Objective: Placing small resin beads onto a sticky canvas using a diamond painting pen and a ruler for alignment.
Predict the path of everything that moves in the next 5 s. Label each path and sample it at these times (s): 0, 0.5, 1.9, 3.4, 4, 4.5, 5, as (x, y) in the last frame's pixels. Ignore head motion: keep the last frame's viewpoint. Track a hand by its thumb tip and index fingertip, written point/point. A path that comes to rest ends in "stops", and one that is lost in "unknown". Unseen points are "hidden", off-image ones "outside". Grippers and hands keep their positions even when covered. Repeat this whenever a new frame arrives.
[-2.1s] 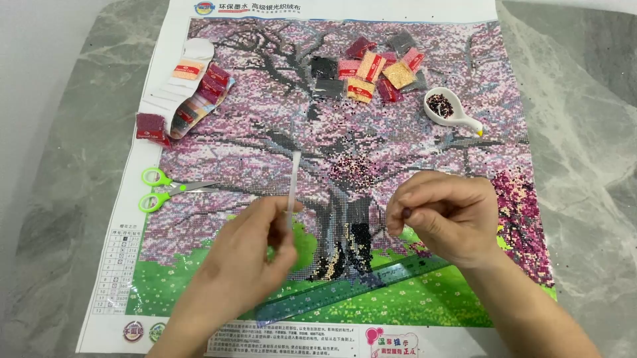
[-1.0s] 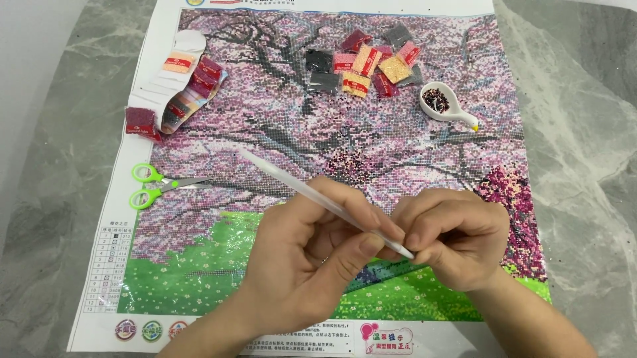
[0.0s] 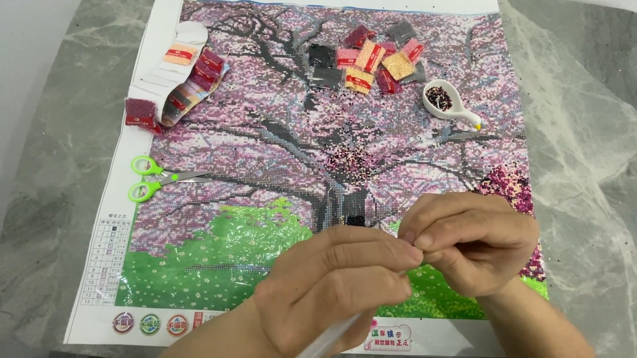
translucent white diamond painting pen: (333, 334) (345, 195) (282, 196) (280, 200) (308, 248) (255, 216) (244, 201)
left hand: (379, 313)/(410, 288) (355, 209)/(361, 194) (295, 211)/(298, 199) (296, 209)/(296, 203) (359, 251)/(356, 246) (309, 223)/(302, 214) (295, 208)/(285, 200)
right hand: (430, 253)/(420, 244) (459, 232)/(454, 224) (397, 229)/(396, 222) (388, 184)/(406, 174) (417, 271)/(428, 242) (436, 278)/(432, 265) unknown

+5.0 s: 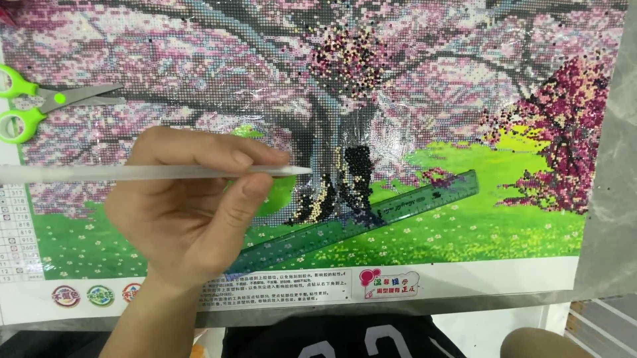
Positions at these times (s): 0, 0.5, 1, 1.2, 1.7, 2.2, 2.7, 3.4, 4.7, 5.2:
translucent white diamond painting pen: (154, 173) (308, 171) (317, 173) (309, 170) (299, 164) (286, 158) (302, 164) (306, 166) (302, 146) (307, 145)
left hand: (264, 173)/(242, 158) (330, 187)/(332, 180) (336, 178)/(335, 171) (334, 177)/(332, 170) (328, 173)/(327, 165) (325, 159)/(326, 154) (330, 165)/(327, 159) (330, 166)/(327, 162) (318, 159)/(318, 154) (317, 161)/(319, 153)

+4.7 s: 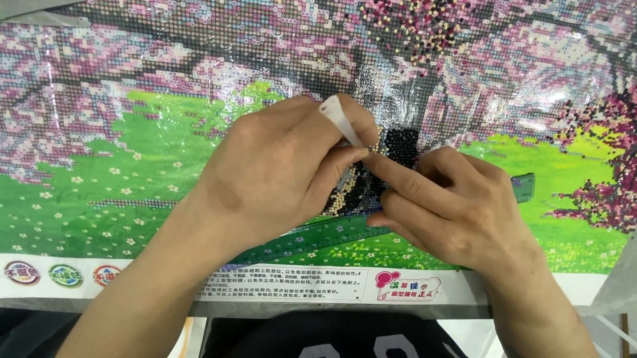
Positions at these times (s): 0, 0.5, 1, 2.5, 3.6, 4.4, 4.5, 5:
translucent white diamond painting pen: (343, 124) (348, 122) (356, 120) (359, 133) (345, 111) (339, 104) (337, 103) (343, 109)
right hand: (366, 217)/(396, 205) (367, 219)/(399, 205) (369, 219)/(403, 204) (367, 232)/(403, 215) (365, 233)/(401, 214) (363, 230)/(403, 214) stops

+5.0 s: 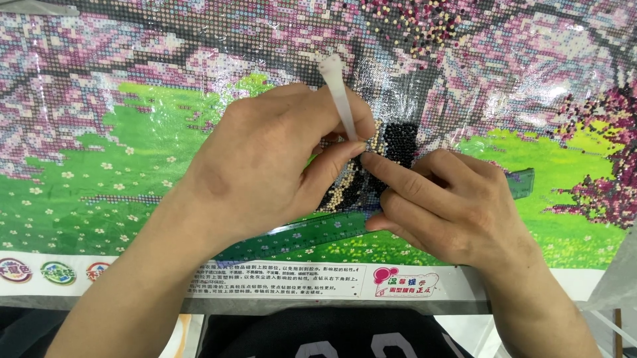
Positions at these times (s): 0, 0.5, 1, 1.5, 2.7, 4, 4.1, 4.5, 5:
translucent white diamond painting pen: (342, 101) (342, 102) (333, 92) (331, 88) (329, 85) (338, 96) (336, 94) (342, 93) (338, 90)
left hand: (355, 142)/(362, 129) (354, 141)/(362, 132) (349, 141)/(360, 127) (346, 136)/(355, 124) (351, 133)/(358, 117) (351, 136)/(356, 124) (351, 134)/(359, 122) (356, 136)/(359, 125) (355, 134)/(364, 121)
right hand: (364, 222)/(403, 207) (368, 223)/(409, 208) (359, 222)/(401, 209) (361, 220)/(405, 207) (364, 224)/(401, 208) (370, 221)/(408, 205) (374, 222)/(410, 204) stops

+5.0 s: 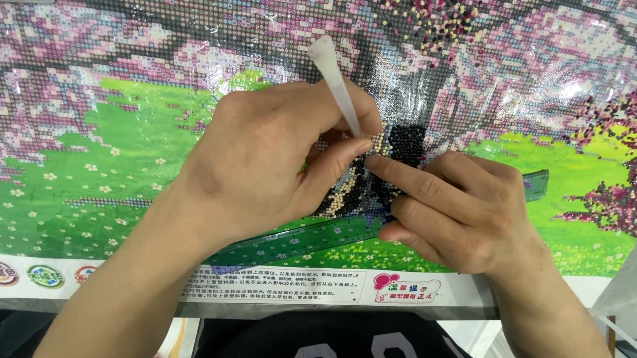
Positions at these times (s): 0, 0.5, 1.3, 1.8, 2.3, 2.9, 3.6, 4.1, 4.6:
translucent white diamond painting pen: (340, 92) (354, 98) (358, 92) (358, 94) (345, 83) (353, 90) (355, 86) (356, 79) (358, 81)
right hand: (380, 234)/(418, 216) (380, 234)/(414, 213) (380, 234)/(417, 216) (380, 232)/(416, 215) (379, 234)/(411, 213) (380, 234)/(407, 209) (380, 225)/(417, 210) stops

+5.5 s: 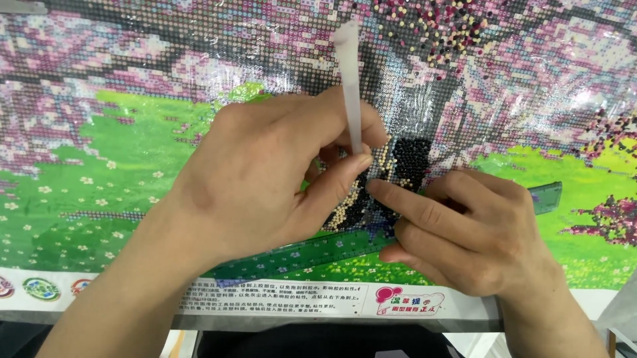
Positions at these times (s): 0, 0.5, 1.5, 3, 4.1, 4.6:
transparent green ruler: (380, 240) (380, 240) (380, 240) (380, 240) (364, 251) (378, 254)
left hand: (360, 155)/(369, 143) (363, 153)/(367, 139) (356, 163)/(369, 145) (355, 161)/(362, 144) (359, 167)/(362, 158) (365, 171)/(370, 157)
right hand: (377, 255)/(416, 237) (375, 248)/(413, 235) (368, 251)/(411, 239) (368, 257)/(418, 245) (350, 250)/(405, 257) (345, 265)/(397, 277)

